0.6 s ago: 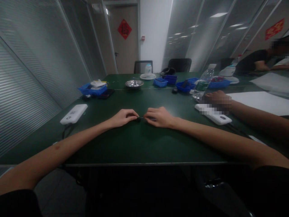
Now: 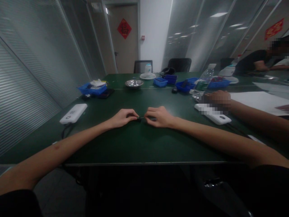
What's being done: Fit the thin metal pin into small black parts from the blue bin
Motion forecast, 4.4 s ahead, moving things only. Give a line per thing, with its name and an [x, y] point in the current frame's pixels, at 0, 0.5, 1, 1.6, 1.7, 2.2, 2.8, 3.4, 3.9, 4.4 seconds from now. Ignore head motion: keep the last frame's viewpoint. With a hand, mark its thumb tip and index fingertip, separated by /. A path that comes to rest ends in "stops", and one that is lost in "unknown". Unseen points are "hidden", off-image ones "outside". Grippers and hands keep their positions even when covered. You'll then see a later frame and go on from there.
thin metal pin: [142, 118] [141, 118] [142, 118] [142, 117] [142, 117] [142, 113] [146, 110] stops
small black part: [138, 119] [138, 119] [138, 119] [138, 119] [139, 119] [139, 118] [139, 117] [115, 103] [99, 102] [99, 103]
left hand: [137, 119]/[139, 118] [139, 120]/[140, 119] [137, 119]/[139, 118] [137, 119]/[139, 118] [138, 119]/[139, 118] [139, 120]/[141, 114] [137, 118]/[141, 116] [115, 105]/[118, 103] [96, 104]/[98, 102] [94, 101]/[96, 100]
right hand: [147, 120]/[146, 118] [145, 121]/[143, 119] [147, 120]/[145, 119] [147, 120]/[146, 119] [146, 121]/[145, 119] [145, 117]/[143, 115] [148, 111]/[149, 112] stops

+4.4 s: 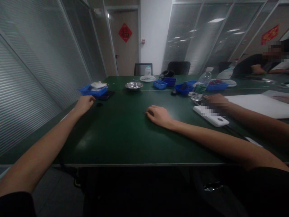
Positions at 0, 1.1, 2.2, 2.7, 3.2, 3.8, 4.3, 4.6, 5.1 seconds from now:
thin metal pin: [145, 112] [145, 112] [145, 112] [145, 112] [140, 118] [140, 118] [142, 113] stops
small black part: [100, 105] [100, 105] [100, 105] [99, 104] [135, 118] [135, 118] [136, 118] [141, 126] [105, 104]
left hand: [94, 102]/[96, 101] [99, 102]/[98, 101] [100, 103]/[100, 103] [100, 104]/[100, 103] [133, 118]/[136, 114] [134, 120]/[136, 117] [136, 120]/[137, 115] [138, 128]/[142, 124] [105, 105]/[106, 102]
right hand: [147, 113]/[148, 114] [147, 113]/[147, 113] [147, 113]/[147, 114] [147, 114]/[147, 114] [144, 120]/[142, 118] [145, 120]/[143, 119] [145, 116]/[144, 115] stops

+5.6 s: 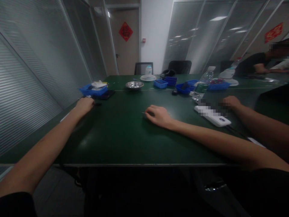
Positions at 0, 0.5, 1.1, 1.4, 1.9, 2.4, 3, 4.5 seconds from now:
thin metal pin: [144, 113] [144, 112] [144, 113] [143, 113] [144, 114] [143, 113] [144, 113] [140, 118]
small black part: [98, 104] [98, 104] [98, 104] [98, 104] [98, 104] [98, 104] [99, 106] [137, 120]
left hand: [94, 107]/[95, 105] [96, 102]/[95, 101] [100, 105]/[100, 105] [102, 107]/[102, 107] [101, 103]/[101, 102] [101, 105]/[100, 104] [101, 106]/[100, 104] [138, 123]/[138, 119]
right hand: [146, 114]/[146, 114] [146, 115]/[146, 114] [146, 115]/[146, 114] [146, 115]/[146, 115] [146, 115]/[146, 115] [146, 115]/[146, 115] [146, 116]/[146, 115] [143, 122]/[141, 119]

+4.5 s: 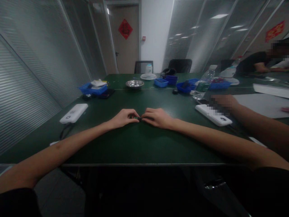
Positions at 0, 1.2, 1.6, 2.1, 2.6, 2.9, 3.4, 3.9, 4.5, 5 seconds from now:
small black part: [138, 119] [101, 104] [101, 103] [101, 103] [101, 103] [101, 104] [129, 113] [132, 116] [134, 116] [138, 119]
left hand: [139, 122]/[139, 118] [100, 106]/[100, 104] [101, 100]/[100, 97] [104, 102]/[104, 99] [104, 103]/[104, 99] [103, 104]/[102, 101] [128, 115]/[129, 112] [128, 118]/[130, 114] [134, 117]/[136, 115] [137, 120]/[139, 117]

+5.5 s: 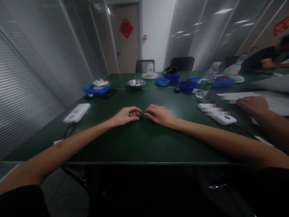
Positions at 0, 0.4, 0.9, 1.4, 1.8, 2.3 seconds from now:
thin metal pin: [143, 112] [143, 113] [143, 117] [146, 111] [146, 111] [149, 120]
small black part: [141, 118] [140, 117] [141, 119] [141, 119] [125, 107] [100, 103]
left hand: [139, 120]/[142, 113] [138, 119]/[140, 116] [140, 120]/[140, 118] [140, 121]/[143, 114] [124, 109]/[126, 106] [101, 103]/[99, 102]
right hand: [146, 115]/[144, 114] [147, 115]/[146, 114] [147, 119]/[145, 118] [148, 112]/[148, 112] [148, 113]/[148, 113] [152, 124]/[153, 123]

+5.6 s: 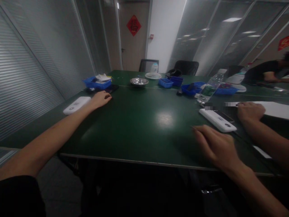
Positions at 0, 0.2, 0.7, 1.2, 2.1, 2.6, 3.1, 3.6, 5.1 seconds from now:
thin metal pin: hidden [168, 117] [166, 113] [165, 112] [165, 113] [165, 112] [154, 115] [148, 119] [150, 111]
small black part: [107, 97] [106, 97] [104, 97] [104, 97] [106, 97] [108, 97] [142, 116] [145, 119] [144, 116]
left hand: [112, 98]/[111, 98] [109, 97]/[108, 97] [100, 93]/[102, 90] [105, 94]/[106, 93] [106, 98]/[109, 96] [109, 97]/[111, 97] [139, 116]/[143, 114] [143, 120]/[144, 118] [142, 117]/[143, 115]

